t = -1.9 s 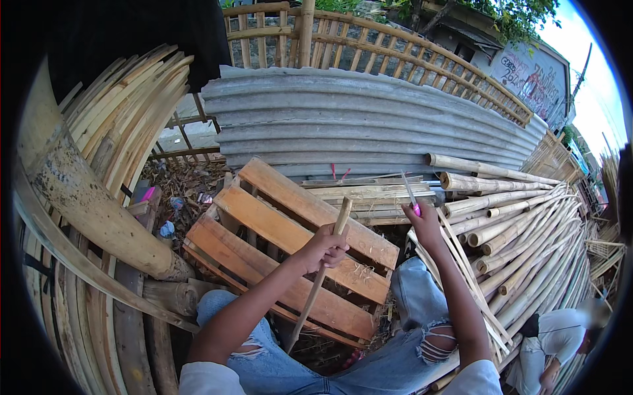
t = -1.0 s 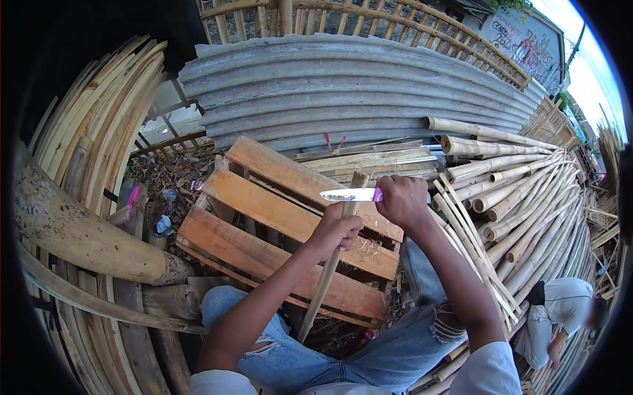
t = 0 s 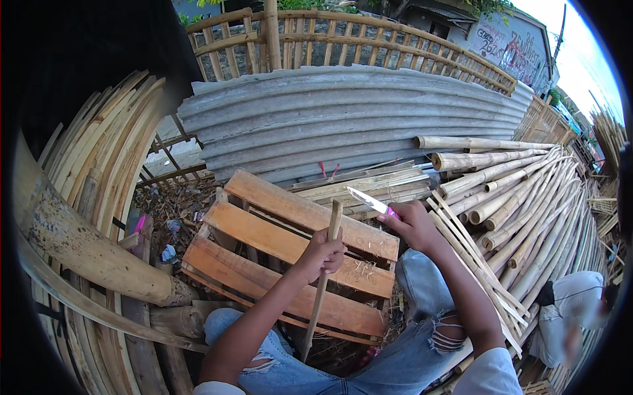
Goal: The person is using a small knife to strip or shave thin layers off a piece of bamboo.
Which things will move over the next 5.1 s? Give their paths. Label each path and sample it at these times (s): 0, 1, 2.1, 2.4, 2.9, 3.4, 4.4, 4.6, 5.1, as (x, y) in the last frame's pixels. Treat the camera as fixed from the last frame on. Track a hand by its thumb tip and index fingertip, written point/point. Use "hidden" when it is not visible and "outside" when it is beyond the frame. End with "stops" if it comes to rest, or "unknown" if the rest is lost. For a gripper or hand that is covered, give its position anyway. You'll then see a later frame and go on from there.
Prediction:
short bamboo strip: (322, 282) (325, 282) (304, 281) (321, 287) stops
small knife with pink handle: (383, 208) (346, 224) (451, 189) (366, 219) (344, 231) (401, 194) (364, 220) (367, 216) (350, 227)
left hand: (345, 247)/(333, 246) (349, 247)/(341, 248) (318, 244)/(302, 245) (330, 249)/(319, 248) (347, 253)/(336, 253) (352, 249)/(342, 248) (352, 245)/(349, 243) (353, 244)/(345, 242) (350, 248)/(345, 247)
right hand: (379, 216)/(397, 223) (344, 235)/(367, 226) (453, 195)/(454, 213) (367, 228)/(386, 231) (342, 241)/(365, 239) (400, 203)/(419, 218) (360, 232)/(384, 232) (365, 225)/(388, 223) (345, 239)/(369, 235)

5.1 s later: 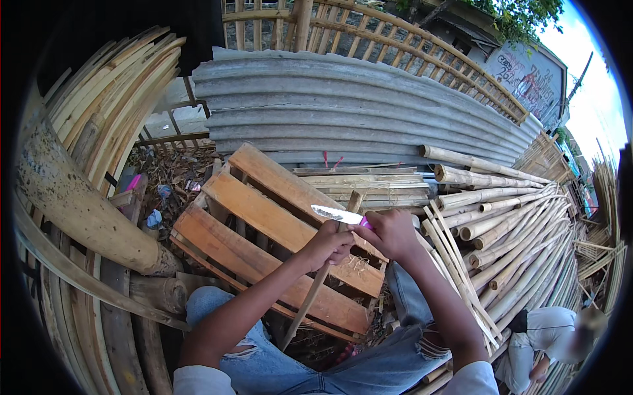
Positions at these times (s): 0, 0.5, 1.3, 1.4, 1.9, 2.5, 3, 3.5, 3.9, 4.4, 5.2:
short bamboo strip: (321, 274) (325, 275) (317, 269) (303, 265) (323, 272) (322, 273) (320, 271) (324, 273) (329, 276) (304, 266) (325, 273)
small knife with pink handle: (356, 219) (384, 214) (467, 186) (484, 204) (383, 219) (350, 211) (456, 182) (351, 214) (373, 217) (505, 191) (354, 219)
left hand: (352, 240)/(348, 238) (358, 239)/(352, 235) (348, 236)/(338, 232) (332, 229)/(320, 225) (351, 238)/(340, 235) (350, 237)/(343, 234) (348, 241)/(334, 237) (353, 239)/(347, 240) (361, 242)/(358, 239) (333, 232)/(326, 230) (352, 239)/(347, 238)
right hand: (351, 230)/(373, 230) (380, 221)/(400, 222) (464, 186)/(459, 207) (480, 205)/(472, 224) (380, 229)/(393, 234) (347, 221)/(369, 221) (458, 185)/(457, 209) (349, 224)/(372, 231) (366, 227)/(393, 224) (499, 199)/(490, 215) (354, 230)/(372, 229)

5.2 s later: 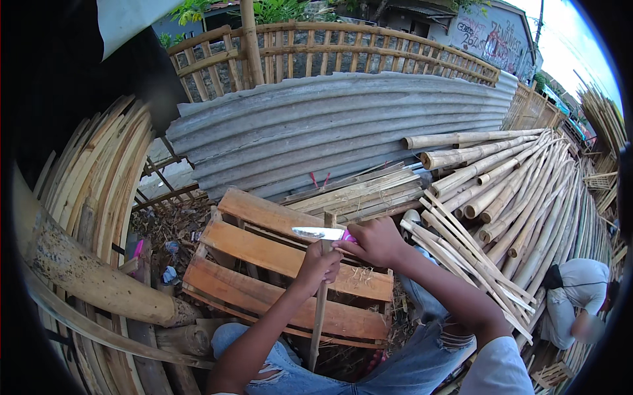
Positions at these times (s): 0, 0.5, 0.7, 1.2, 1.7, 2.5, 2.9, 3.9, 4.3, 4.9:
short bamboo strip: (322, 291) (321, 290) (327, 290) (324, 291) (324, 288) (324, 289) (304, 290) (317, 293) (306, 290) (320, 291)
small knife with pink handle: (336, 234) (333, 232) (355, 229) (411, 172) (423, 183) (335, 227) (455, 167) (332, 229) (463, 154) (331, 235)
left hand: (340, 254)/(336, 253) (338, 258)/(334, 256) (348, 259)/(344, 254) (345, 253)/(337, 251) (345, 246)/(338, 246) (341, 253)/(337, 252) (323, 256)/(312, 257) (335, 250)/(331, 249) (324, 254)/(311, 254) (338, 258)/(327, 256)
right hand: (337, 245)/(358, 239) (334, 242)/(360, 229) (354, 239)/(381, 225) (411, 181)/(427, 194) (422, 192)/(428, 213) (337, 238)/(360, 230) (437, 183)/(441, 203) (330, 241)/(353, 236) (463, 154)/(459, 177) (340, 229)/(361, 228)

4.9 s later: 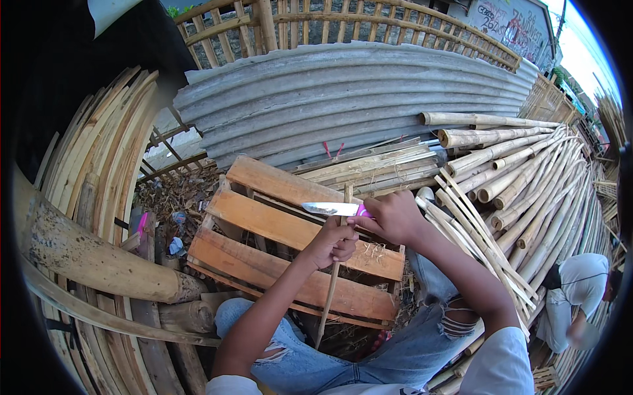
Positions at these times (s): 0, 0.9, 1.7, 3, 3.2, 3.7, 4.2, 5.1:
small knife with pink handle: (350, 209) (354, 211) (392, 188) (351, 219) (352, 211) (348, 216) (389, 187) (376, 200)
left hand: (356, 235)/(345, 232) (358, 227)/(348, 233) (352, 226)/(343, 229) (354, 234)/(346, 235) (355, 234)/(348, 234) (353, 233)/(343, 237) (357, 230)/(345, 235) (364, 224)/(365, 222)
right hand: (361, 204)/(382, 204) (355, 222)/(378, 218) (393, 195)/(406, 204) (353, 232)/(381, 226) (354, 224)/(379, 219) (350, 224)/(378, 220) (388, 197)/(411, 203) (372, 209)/(398, 201)

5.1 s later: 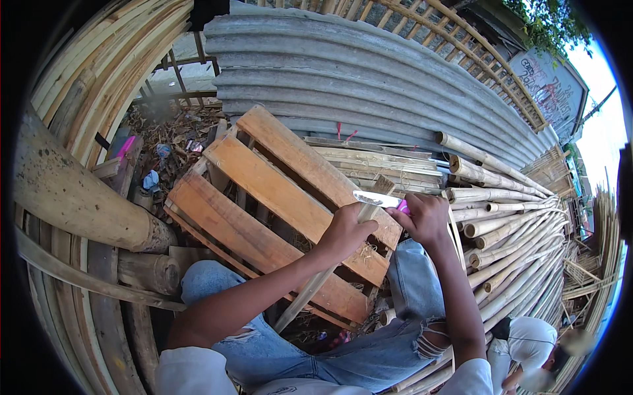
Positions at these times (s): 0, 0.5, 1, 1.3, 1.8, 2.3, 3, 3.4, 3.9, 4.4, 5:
small knife with pink handle: (392, 202) (451, 174) (386, 201) (454, 161) (377, 207) (422, 185) (376, 188) (446, 180) (397, 197) (399, 186) (392, 183)
left hand: (375, 223)/(374, 221) (376, 225)/(364, 224) (374, 224)/(372, 222) (380, 231)/(369, 230) (368, 223)/(365, 226) (368, 226)/(364, 229) (362, 215)/(351, 217) (368, 222)/(359, 222) stops
right hand: (386, 211)/(412, 212) (451, 185)/(455, 210) (382, 213)/(407, 220) (454, 169)/(455, 197) (375, 220)/(398, 221) (420, 194)/(430, 210) (373, 198)/(396, 202) (427, 185)/(434, 194) (388, 195)/(396, 190) stops

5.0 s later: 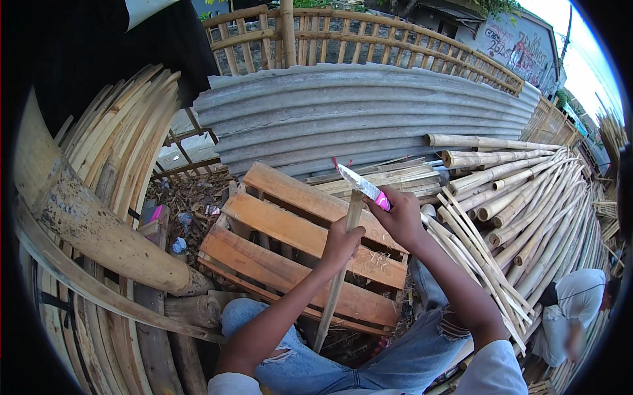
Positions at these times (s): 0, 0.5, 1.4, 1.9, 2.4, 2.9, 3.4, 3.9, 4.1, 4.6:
small knife with pink handle: (373, 193) (360, 198) (357, 220) (445, 129) (368, 223) (465, 142) (410, 150) (374, 212) (371, 205) (468, 139)
left hand: (364, 229)/(355, 231) (364, 229)/(357, 232) (364, 234)/(354, 239) (368, 237)/(356, 238) (368, 230)/(366, 235) (367, 238)/(360, 239) (370, 237)/(368, 237) (366, 234)/(363, 225) (357, 227)/(354, 222) (351, 226)/(345, 229)
right hand: (369, 201)/(376, 196) (369, 208)/(374, 192) (358, 228)/(379, 230) (449, 136)/(453, 164) (367, 233)/(390, 232) (467, 142)/(467, 170) (414, 153)/(433, 175) (371, 222)/(397, 216) (368, 214)/(394, 211) (471, 141)/(475, 170)

